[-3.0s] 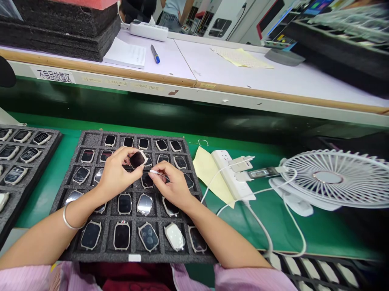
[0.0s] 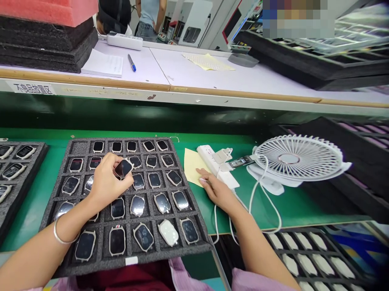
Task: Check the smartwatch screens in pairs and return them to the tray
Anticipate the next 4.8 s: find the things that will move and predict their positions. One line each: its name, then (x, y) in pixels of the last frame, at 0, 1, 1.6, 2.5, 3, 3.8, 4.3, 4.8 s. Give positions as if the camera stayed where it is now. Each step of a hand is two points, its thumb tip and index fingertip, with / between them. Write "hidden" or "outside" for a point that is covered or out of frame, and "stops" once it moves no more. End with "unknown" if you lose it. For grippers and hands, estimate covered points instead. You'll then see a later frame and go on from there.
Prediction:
smartwatch with dark screen and silver case: (123, 168) (124, 168) (123, 167) (124, 168) (125, 169) (125, 164) (123, 165) (130, 162)
white charging cable: (215, 212) (201, 197) (208, 196) (211, 198) (204, 199) (204, 198) stops
left hand: (126, 171)/(123, 168) (125, 172)/(124, 168) (125, 170)/(123, 165) (126, 168)/(125, 164) (126, 171)/(125, 167) (127, 168)/(128, 155) (127, 170)/(127, 157) (129, 164)/(133, 153)
right hand: (200, 181)/(198, 181) (138, 168)/(135, 168) (133, 173)/(131, 172) (133, 172)/(132, 171) (133, 173)/(133, 175) (137, 169)/(136, 169) (137, 169)/(136, 167) (140, 167)/(136, 165)

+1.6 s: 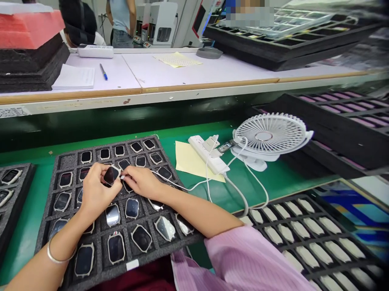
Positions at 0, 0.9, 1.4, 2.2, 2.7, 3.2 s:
smartwatch with dark screen and silver case: (111, 175) (112, 175) (113, 176) (113, 171) (112, 172) (117, 169)
left hand: (114, 177)/(111, 173) (114, 175)/(112, 172) (114, 179)/(112, 175) (116, 175)/(115, 162) (117, 176)/(115, 164) (116, 171)/(119, 159)
right hand: (124, 178)/(122, 178) (123, 177)/(123, 177) (123, 179)/(124, 181) (126, 174)/(126, 174) stops

